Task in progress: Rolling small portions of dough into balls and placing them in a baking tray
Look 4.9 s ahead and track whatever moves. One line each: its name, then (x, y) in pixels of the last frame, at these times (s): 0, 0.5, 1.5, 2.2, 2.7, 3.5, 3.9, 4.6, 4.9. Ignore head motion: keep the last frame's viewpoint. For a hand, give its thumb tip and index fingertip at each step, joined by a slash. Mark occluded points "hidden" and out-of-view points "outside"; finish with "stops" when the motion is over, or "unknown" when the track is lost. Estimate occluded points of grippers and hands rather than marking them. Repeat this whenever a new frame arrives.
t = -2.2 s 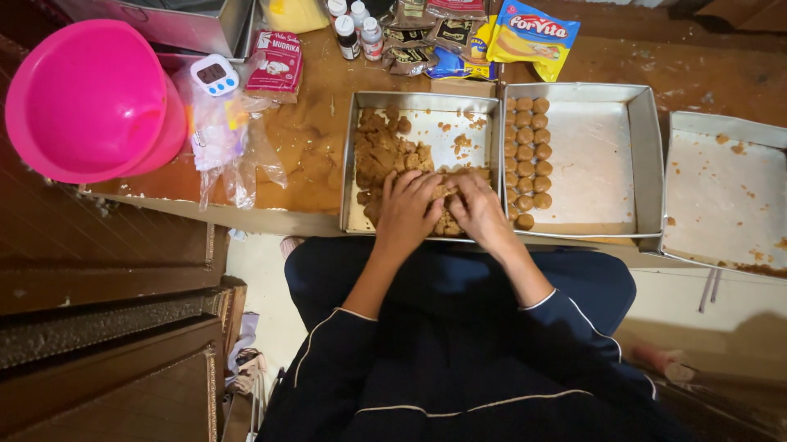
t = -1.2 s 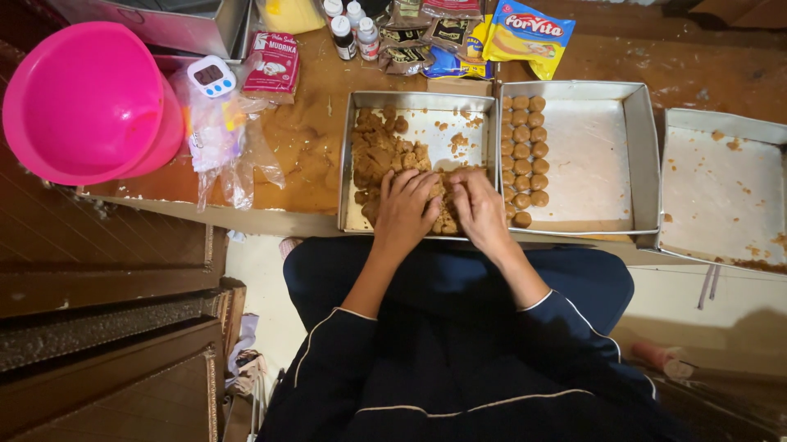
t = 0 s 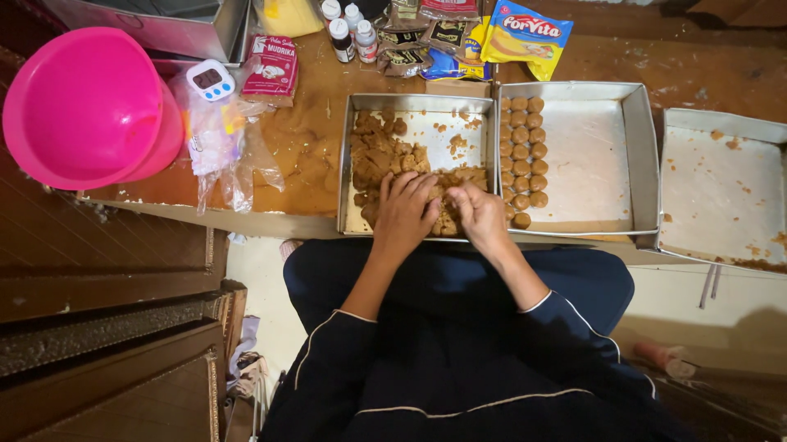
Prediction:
small brown dough ball: hidden hidden hidden hidden (476, 177) hidden hidden (439, 176) hidden
left hand: (437, 202)/(436, 177) (438, 202)/(436, 178) (437, 202)/(437, 178) (441, 202)/(438, 177) (473, 192)/(469, 179) (429, 127)/(471, 122) (396, 124)/(452, 117) (387, 104)/(445, 95) (394, 112)/(452, 102)
right hand: (453, 189)/(452, 202) (452, 186)/(453, 188) (449, 188)/(449, 178) (463, 184)/(454, 178) (483, 183)/(465, 156) (451, 217)/(447, 173) (446, 269)/(446, 174) (438, 268)/(440, 172) (423, 279)/(425, 176)

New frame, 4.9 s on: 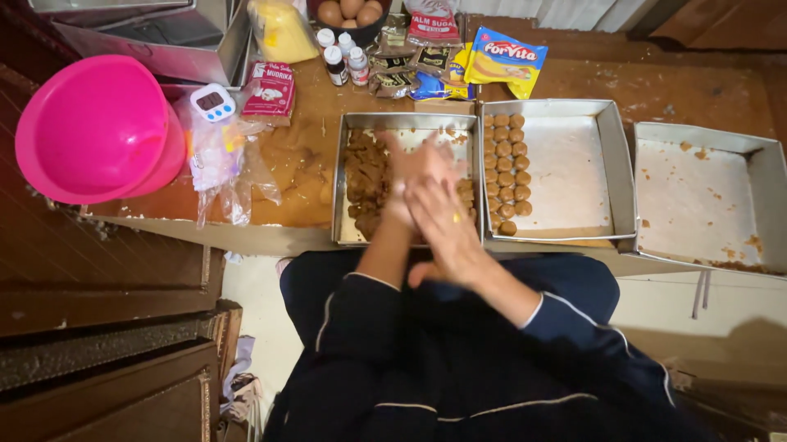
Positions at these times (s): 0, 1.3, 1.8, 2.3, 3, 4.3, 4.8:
small brown dough ball: hidden (462, 185) (452, 188) (454, 189) (445, 189) (450, 182) (450, 181)
left hand: (382, 127)/(436, 118) (456, 186)/(451, 166) (449, 186)/(446, 175) (446, 181)/(450, 179) (459, 196)/(451, 179) (442, 183)/(441, 169) (444, 184)/(442, 168)
right hand: (410, 278)/(410, 182) (445, 198)/(452, 178) (446, 201)/(456, 176) (447, 198)/(450, 177) (445, 204)/(448, 181) (446, 197)/(455, 169) (453, 192)/(457, 176)

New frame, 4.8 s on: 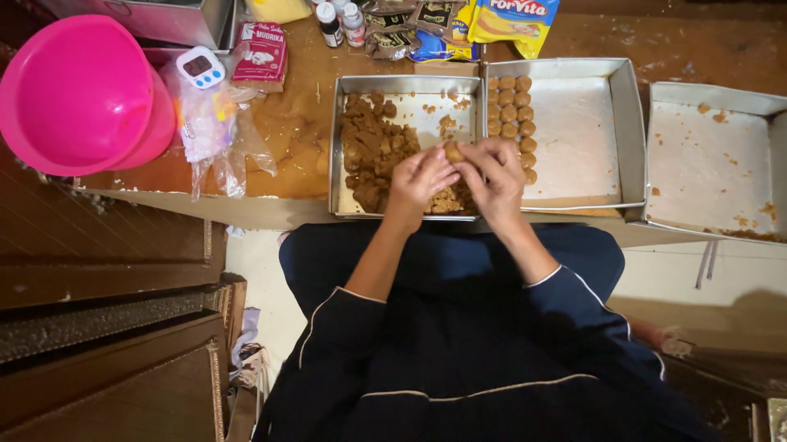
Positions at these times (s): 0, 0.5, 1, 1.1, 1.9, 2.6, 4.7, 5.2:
small brown dough ball: (454, 152) (450, 155) (448, 161) (447, 163) (483, 175) (533, 190) stops
left hand: (446, 155)/(445, 138) (460, 158)/(454, 142) (458, 164)/(450, 147) (461, 170)/(452, 149) (478, 185)/(465, 147) (370, 255)/(366, 238) (225, 279)/(220, 296) (424, 195)/(415, 150)
right hand: (456, 164)/(461, 146) (450, 168)/(457, 143) (444, 181)/(451, 152) (444, 184)/(450, 151) (480, 183)/(485, 163) (535, 199)/(540, 189) (528, 174)/(539, 171) (415, 178)/(416, 155)

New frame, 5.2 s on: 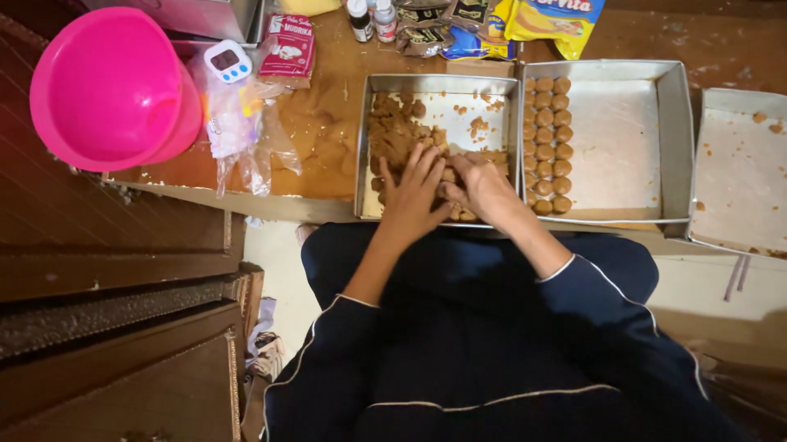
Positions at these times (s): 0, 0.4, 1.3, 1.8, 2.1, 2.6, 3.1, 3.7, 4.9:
left hand: (451, 204)/(445, 159) (458, 193)/(446, 158) (463, 189)/(459, 176) (451, 173)/(445, 159) (458, 181)/(451, 160) (454, 183)/(451, 161) (452, 184)/(445, 171) (443, 175)/(447, 155) (452, 194)/(465, 169)
right hand: (442, 187)/(444, 162) (455, 176)/(446, 163) (469, 175)/(462, 167) (472, 170)/(483, 150) (477, 166)/(472, 167) (479, 168)/(472, 174) (457, 179)/(456, 170) (449, 192)/(445, 182) (459, 180)/(463, 169)

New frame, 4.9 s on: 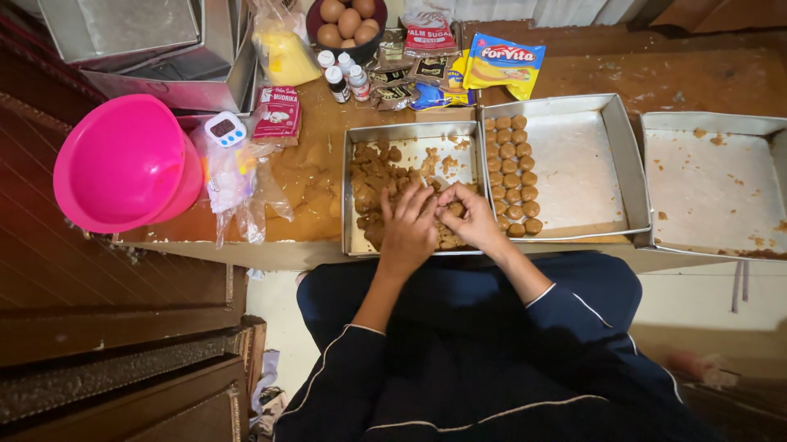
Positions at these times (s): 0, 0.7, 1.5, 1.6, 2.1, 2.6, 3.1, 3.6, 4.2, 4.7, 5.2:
small brown dough ball: (455, 210) hidden hidden hidden hidden hidden (454, 194) (450, 192) (445, 189) (451, 188) (455, 186)
left hand: (429, 223)/(437, 199) (415, 207)/(414, 185) (422, 205)/(415, 191) (424, 206)/(415, 191) (425, 206)/(415, 192) (425, 208)/(416, 193) (422, 204)/(413, 179) (456, 189)/(453, 180) (428, 177)/(444, 172) (457, 188)/(455, 179) (428, 177)/(439, 180)
right hand: (436, 211)/(438, 200) (429, 228)/(428, 221) (439, 202)/(438, 201) (438, 202)/(436, 204) (443, 201)/(441, 184) (442, 200)/(436, 194) (446, 199)/(443, 186) (436, 192)/(465, 142) (440, 201)/(440, 176) (440, 201)/(440, 173) (448, 192)/(448, 177)

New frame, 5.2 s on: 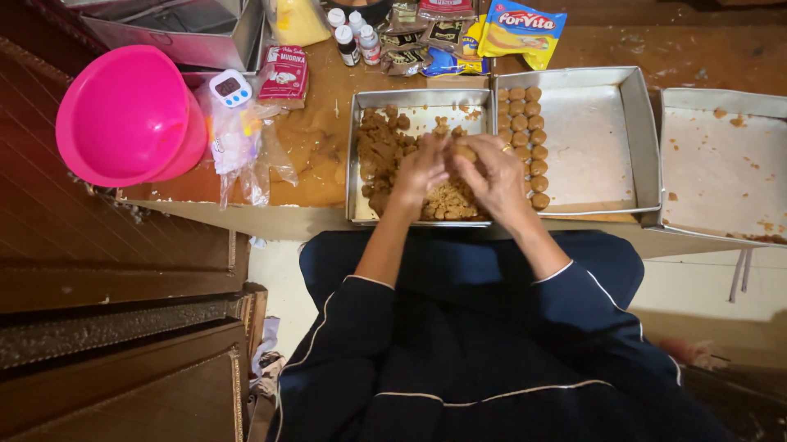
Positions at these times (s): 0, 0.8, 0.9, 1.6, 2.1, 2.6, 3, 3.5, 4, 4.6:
left hand: (436, 144)/(447, 150) (459, 158)/(453, 145) (461, 164)/(454, 148) (464, 153)/(461, 143) (458, 156)/(458, 145) (462, 156)/(455, 146) (470, 164)/(462, 148) (460, 155)/(454, 141) (467, 160)/(456, 146) (464, 156)/(456, 138)
right hand: (455, 160)/(457, 145) (445, 170)/(443, 147) (443, 169)/(441, 150) (449, 166)/(457, 138) (448, 172)/(453, 145) (454, 162)/(466, 144) (452, 163)/(460, 144) stops

